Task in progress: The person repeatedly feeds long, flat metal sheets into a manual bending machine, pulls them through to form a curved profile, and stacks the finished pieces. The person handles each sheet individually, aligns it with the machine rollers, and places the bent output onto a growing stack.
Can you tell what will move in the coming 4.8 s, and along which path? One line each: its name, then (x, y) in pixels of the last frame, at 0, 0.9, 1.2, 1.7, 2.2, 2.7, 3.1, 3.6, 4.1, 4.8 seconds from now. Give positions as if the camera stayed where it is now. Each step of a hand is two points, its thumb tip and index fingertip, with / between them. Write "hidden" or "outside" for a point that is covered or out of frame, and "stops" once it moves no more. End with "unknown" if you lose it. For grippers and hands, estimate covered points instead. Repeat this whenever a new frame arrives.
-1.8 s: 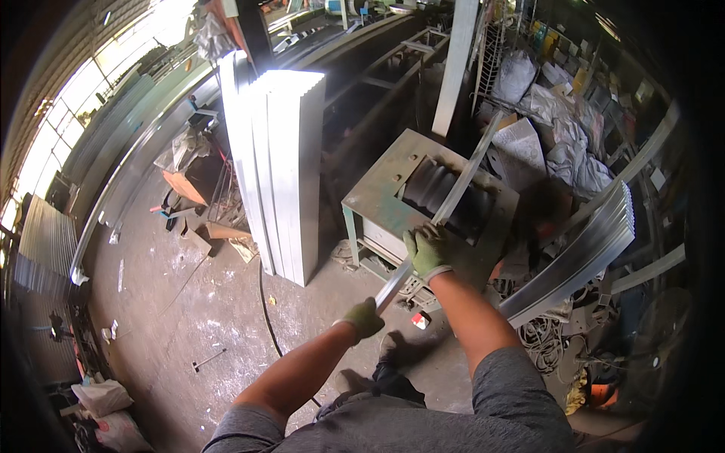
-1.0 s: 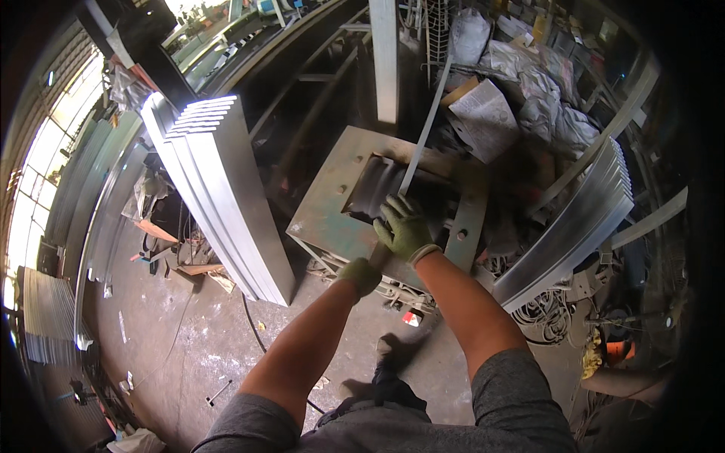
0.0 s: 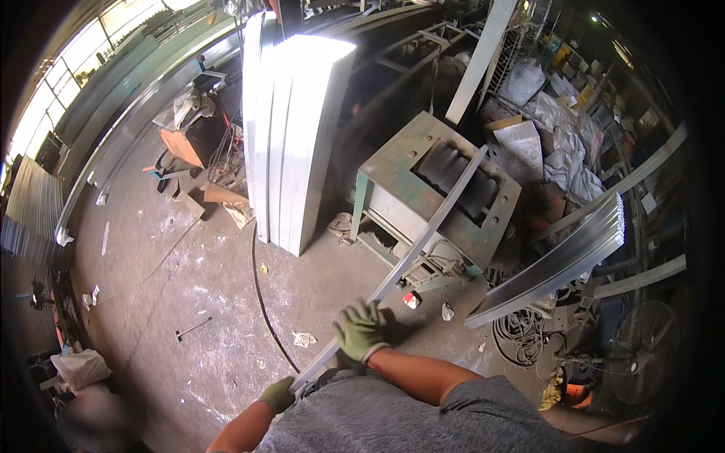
long flat aluminum bar: (394, 277) (430, 220) (430, 223) (396, 271) (366, 304) (392, 258) (446, 197) (473, 162) (464, 165) (454, 195)
left hand: (293, 392)/(295, 385) (357, 305)/(345, 314) (359, 307)/(349, 318) (310, 360)/(307, 366) (258, 398)/(257, 401) (301, 366)/(284, 366) (388, 265)/(371, 271) (438, 197)/(425, 204) (421, 228)/(401, 238) (420, 251)/(402, 261)
right hand: (337, 326)/(343, 315) (414, 199)/(419, 206) (414, 206)/(420, 213) (372, 265)/(379, 269) (312, 327)/(322, 328) (357, 270)/(363, 265) (398, 247)/(405, 230) (445, 194)/(452, 184) (437, 180)/(439, 179) (425, 197)/(427, 196)

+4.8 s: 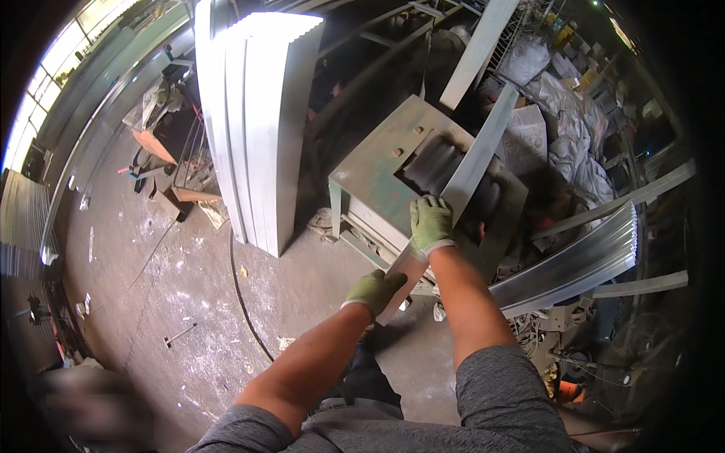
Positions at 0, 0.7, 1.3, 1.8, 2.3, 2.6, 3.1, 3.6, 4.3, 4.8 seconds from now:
long flat aluminum bar: (449, 206) (375, 306) (346, 313) (414, 297) (492, 269) (284, 345) (346, 313) (401, 265) (379, 297) (355, 329)
left hand: (404, 276)/(384, 282) (302, 392)/(289, 392) (238, 415)/(225, 417) (255, 382)/(240, 355) (185, 383)/(163, 377) (123, 411)/(88, 422) (237, 414)/(215, 388) (320, 361)/(310, 360) (292, 397)/(289, 392) (271, 417)/(267, 407)
right hand: (413, 207)/(416, 206) (306, 345)/(312, 341) (380, 324)/(390, 300) (472, 285)/(431, 256) (463, 298)/(453, 272) (284, 366)/(291, 341) (341, 336)/(330, 322) (419, 247)/(408, 240) (379, 300)/(373, 296) (340, 348)/(329, 336)

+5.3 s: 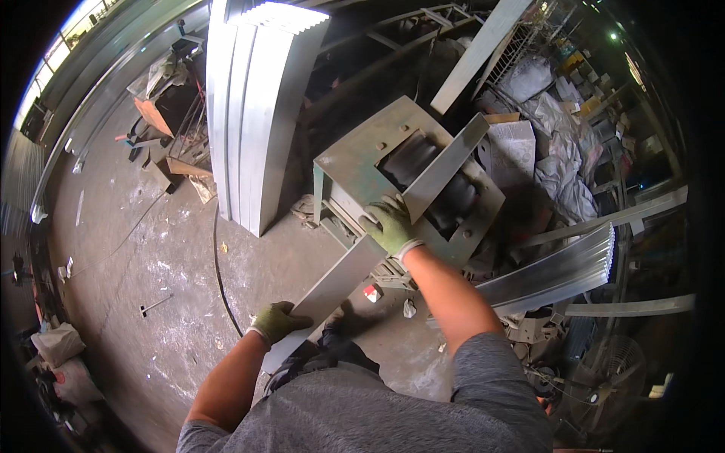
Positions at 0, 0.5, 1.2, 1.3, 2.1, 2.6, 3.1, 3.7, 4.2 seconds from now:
long flat aluminum bar: (374, 249) (380, 247) (326, 309) (323, 315) (349, 275) (333, 293) (367, 258) (316, 314) (362, 256)
left hand: (311, 322)/(301, 318) (322, 296)/(313, 306) (251, 363)/(251, 366) (245, 371)/(245, 375) (278, 330)/(275, 338) (243, 355)/(245, 363) (297, 345)/(295, 320) (228, 396)/(235, 383) (282, 333)/(286, 317)
right hand: (363, 220)/(368, 210) (383, 208)/(389, 212) (303, 292)/(312, 293) (294, 304)/(304, 304) (342, 250)/(350, 255) (293, 315)/(296, 304) (339, 233)/(356, 247) (249, 340)/(267, 348) (338, 238)/(353, 249)

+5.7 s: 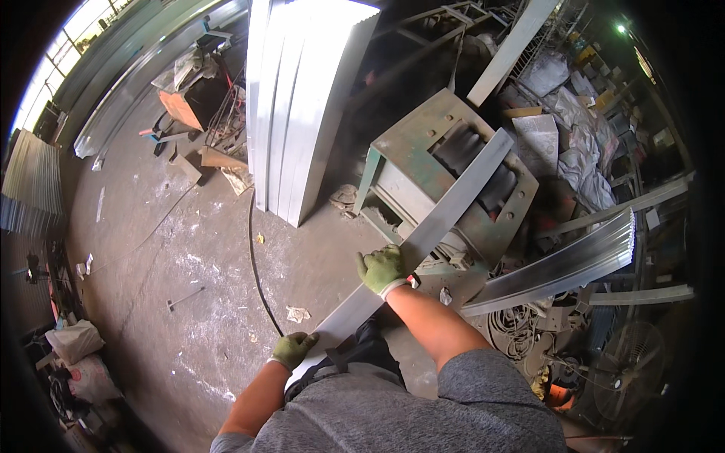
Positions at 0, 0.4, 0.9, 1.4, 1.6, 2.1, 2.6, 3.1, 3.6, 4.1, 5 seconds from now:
long flat aluminum bar: (391, 272) (365, 302) (422, 244) (369, 287) (375, 282) (431, 270) (427, 253) (405, 219) (226, 129) (205, 91) (258, 83)
left hand: (317, 336)/(310, 343) (264, 372)/(262, 380) (353, 299)/(343, 304) (255, 369)/(258, 382) (270, 356)/(270, 365) (277, 348)/(274, 343) (345, 305)/(327, 260) (462, 189)/(388, 116) (236, 104)/(206, 88) (236, 91)/(213, 76) (287, 78)/(262, 66)
right hand: (358, 255)/(369, 265) (305, 316)/(316, 324) (400, 210)/(412, 224) (299, 322)/(313, 326) (320, 291)/(324, 286) (475, 239)/(447, 226) (401, 259)/(395, 253) (377, 268)/(377, 260) (432, 283)/(430, 283) (418, 291)/(417, 287) (401, 296)/(401, 293)

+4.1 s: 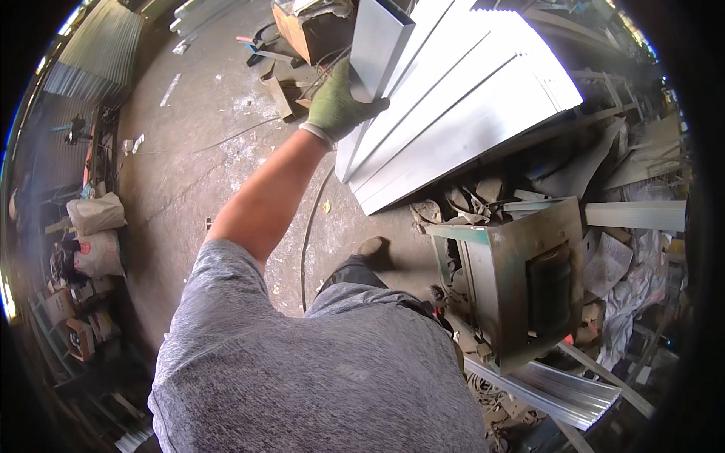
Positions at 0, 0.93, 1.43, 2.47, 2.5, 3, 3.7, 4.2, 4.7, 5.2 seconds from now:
long flat aluminum bar: (358, 119) (412, 88) (413, 88) (411, 121) stops
long flat aluminum bar: hidden hidden hidden (535, 402) (535, 402) (540, 405) (540, 415) (511, 450) (465, 433) (478, 445)
left hand: (388, 103)/(363, 61) (441, 89)/(417, 54) (434, 84)/(418, 69) (341, 266)/(329, 250) (340, 269)/(330, 252) (326, 288)/(313, 266) (344, 292)/(338, 274) (465, 392)/(481, 377) (465, 433)/(478, 428) outside
right hand: (439, 341)/(440, 335) (424, 343)/(425, 338) (415, 346)/(415, 346) (539, 404)/(541, 406) (547, 405)/(550, 406) (583, 404)/(589, 406) (583, 415)/(583, 418) outside (461, 450)/(469, 452) (447, 418)/(472, 417)

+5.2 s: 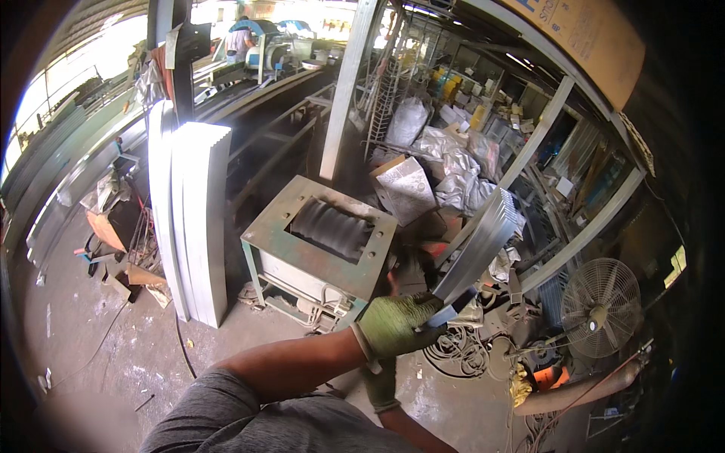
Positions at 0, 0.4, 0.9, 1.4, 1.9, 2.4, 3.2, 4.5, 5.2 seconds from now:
long flat aluminum bar: (399, 340) (355, 352) (287, 334) (264, 338) (291, 295) (288, 316) (271, 351) (344, 198) (333, 216)
left hand: (438, 329)/(442, 304) (417, 303)/(411, 278) (218, 393)/(201, 358) outside/(177, 449) (222, 413)/(215, 413) (220, 441)/(217, 440) outside (320, 240)/(314, 244) (293, 296)/(281, 307)
right hand: (357, 363)/(381, 341) (317, 355)/(325, 336) (308, 310)/(305, 305) (287, 287)/(279, 297) (311, 248)/(300, 261) (304, 267)/(295, 283) (275, 317)/(274, 324) (371, 355)/(364, 363) (370, 356)/(369, 364)

